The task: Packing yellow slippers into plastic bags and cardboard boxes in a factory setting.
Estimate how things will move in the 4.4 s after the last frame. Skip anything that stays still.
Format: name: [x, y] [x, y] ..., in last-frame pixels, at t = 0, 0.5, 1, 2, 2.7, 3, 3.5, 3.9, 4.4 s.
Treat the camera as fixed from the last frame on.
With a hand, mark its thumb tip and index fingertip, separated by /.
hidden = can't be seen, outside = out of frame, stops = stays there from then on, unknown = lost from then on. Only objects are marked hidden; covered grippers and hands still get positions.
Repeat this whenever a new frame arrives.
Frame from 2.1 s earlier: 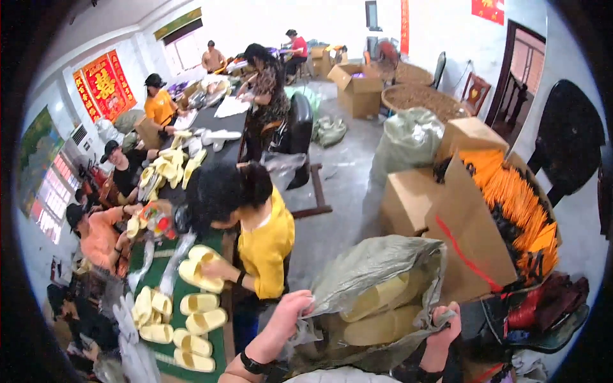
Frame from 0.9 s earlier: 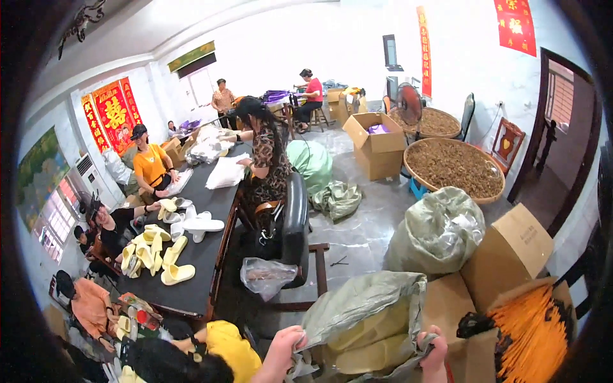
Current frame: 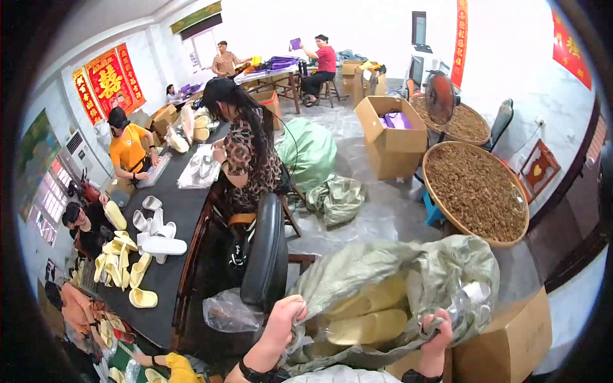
green woven sack of yellow slippers: [362, 306] [354, 224] [369, 166] [397, 120] [396, 122] [389, 141] [387, 137] [389, 157] [396, 166]
left hand: [302, 305]/[299, 316] [317, 213]/[314, 222] [342, 161]/[342, 166] [380, 109]/[380, 111] [387, 107]/[386, 109] [362, 128]/[349, 123] [385, 137]/[378, 139] [344, 173]/[339, 178] [342, 185]/[342, 180]
right hand: [438, 322]/[438, 326] [436, 247]/[437, 251] [438, 176]/[440, 181] [437, 128]/[438, 131] [428, 124]/[428, 125] [430, 135]/[431, 139] [393, 154]/[393, 139] [403, 157]/[404, 145] [410, 159]/[414, 155]

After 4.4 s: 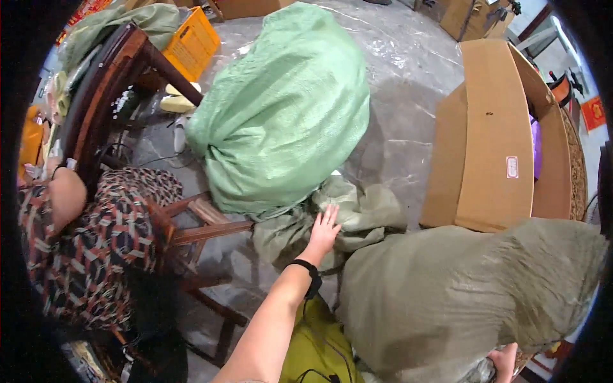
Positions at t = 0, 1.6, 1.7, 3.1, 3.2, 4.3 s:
green woven sack of yellow slippers: [455, 297] outside outside [448, 323] [459, 316] [433, 361]
empty frayed green woven sack: [335, 220] outside outside outside outside outside
right hand: [475, 348]/[495, 323] outside outside [413, 354]/[416, 336] [423, 342]/[428, 323] outside/[412, 355]

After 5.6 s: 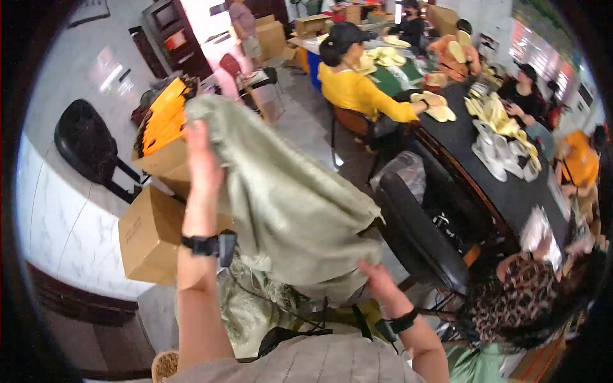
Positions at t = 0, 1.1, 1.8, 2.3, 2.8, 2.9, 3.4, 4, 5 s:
empty frayed green woven sack: [292, 206] [302, 127] [279, 64] [290, 56] [300, 44] [304, 44] [316, 43] [317, 48] [299, 42]
left hand: [196, 122]/[202, 111] [287, 136]/[293, 137] [265, 46]/[273, 46] [288, 63]/[290, 62] [295, 37]/[299, 36] [298, 35]/[302, 35] [311, 31]/[312, 32] [319, 30]/[321, 34] [298, 45]/[313, 45]
right hand: [359, 263]/[353, 260] [299, 104]/[297, 103] [299, 68]/[298, 68] [303, 37]/[301, 38] [301, 50]/[313, 48] [308, 53]/[314, 51] [325, 52]/[331, 54] [329, 64]/[334, 66] [305, 37]/[311, 34]

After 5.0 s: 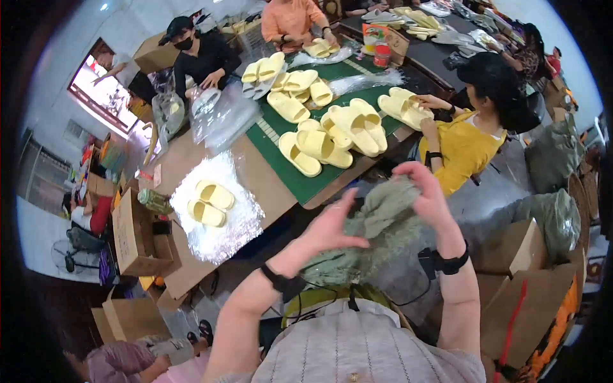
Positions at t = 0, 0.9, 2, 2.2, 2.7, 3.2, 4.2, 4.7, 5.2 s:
empty frayed green woven sack: [374, 230] [356, 211] [319, 224] [314, 227] [310, 224] [306, 220] [336, 231] [326, 232] [332, 233]
black padded chair with bare wooden posts: [382, 354] [382, 354] [382, 354] [382, 354] [382, 354] [382, 354] [382, 354] [383, 350] [388, 332]
left hand: [361, 240]/[352, 196] [240, 192]/[244, 173] [268, 213]/[269, 213] [264, 218]/[265, 214] [275, 205]/[277, 202] [274, 197]/[276, 194] [295, 259]/[294, 252] [271, 262]/[274, 255] [303, 278]/[316, 274]
right hand: [406, 194]/[400, 171] [469, 201]/[473, 184] [306, 255]/[313, 244] [326, 238]/[328, 241] [336, 207]/[334, 206] [341, 203]/[337, 202] [348, 276]/[346, 276] [407, 334]/[411, 337] [425, 303]/[425, 303]

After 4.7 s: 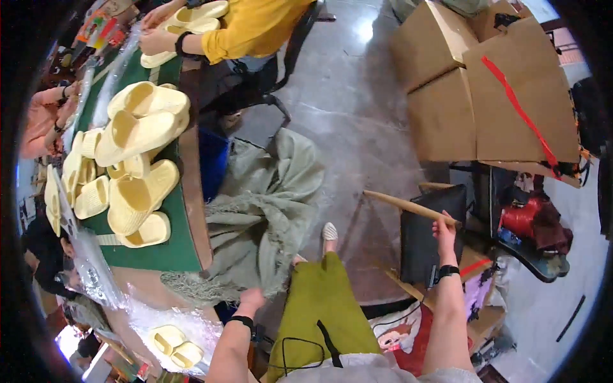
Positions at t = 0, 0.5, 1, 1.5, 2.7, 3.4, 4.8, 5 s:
empty frayed green woven sack: [263, 220] [265, 229] [259, 235] [263, 253] [309, 211] [307, 221] [304, 194] [286, 216]
black padded chair with bare wooden posts: [429, 235] [414, 220] [402, 181] stops
left hand: [266, 301]/[259, 292] [301, 297]/[305, 280] [319, 303]/[319, 277] [323, 334]/[322, 308] [360, 291]/[362, 266] [363, 307]/[360, 279] [240, 361]/[238, 353] [278, 373]/[279, 370]
right hand: [442, 219]/[446, 214] [427, 177]/[425, 176] [332, 204]/[336, 193] [306, 232]/[304, 229] [400, 160]/[396, 165] [387, 254]/[377, 260] [374, 248]/[380, 242] [346, 249]/[340, 236]

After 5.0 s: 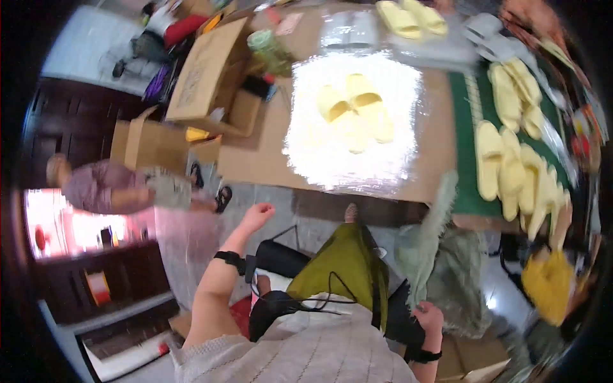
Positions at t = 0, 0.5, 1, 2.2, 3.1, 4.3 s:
red-backed chair with black seat: [254, 297] [254, 297] [259, 326] [260, 327] [282, 329] [270, 299]
white cartoon-print cushion: hidden [282, 299] [277, 300] [276, 294] [290, 298] [276, 277]
left hand: [274, 213]/[273, 211] [261, 282]/[260, 284] [265, 364]/[253, 378] [286, 301]/[270, 307] [251, 370]/[256, 373] [267, 240]/[263, 234]
right hand: [414, 311]/[421, 306] [396, 237]/[398, 225] [371, 207]/[366, 198] [351, 241]/[351, 235] [361, 226]/[359, 220] [411, 219]/[414, 220]

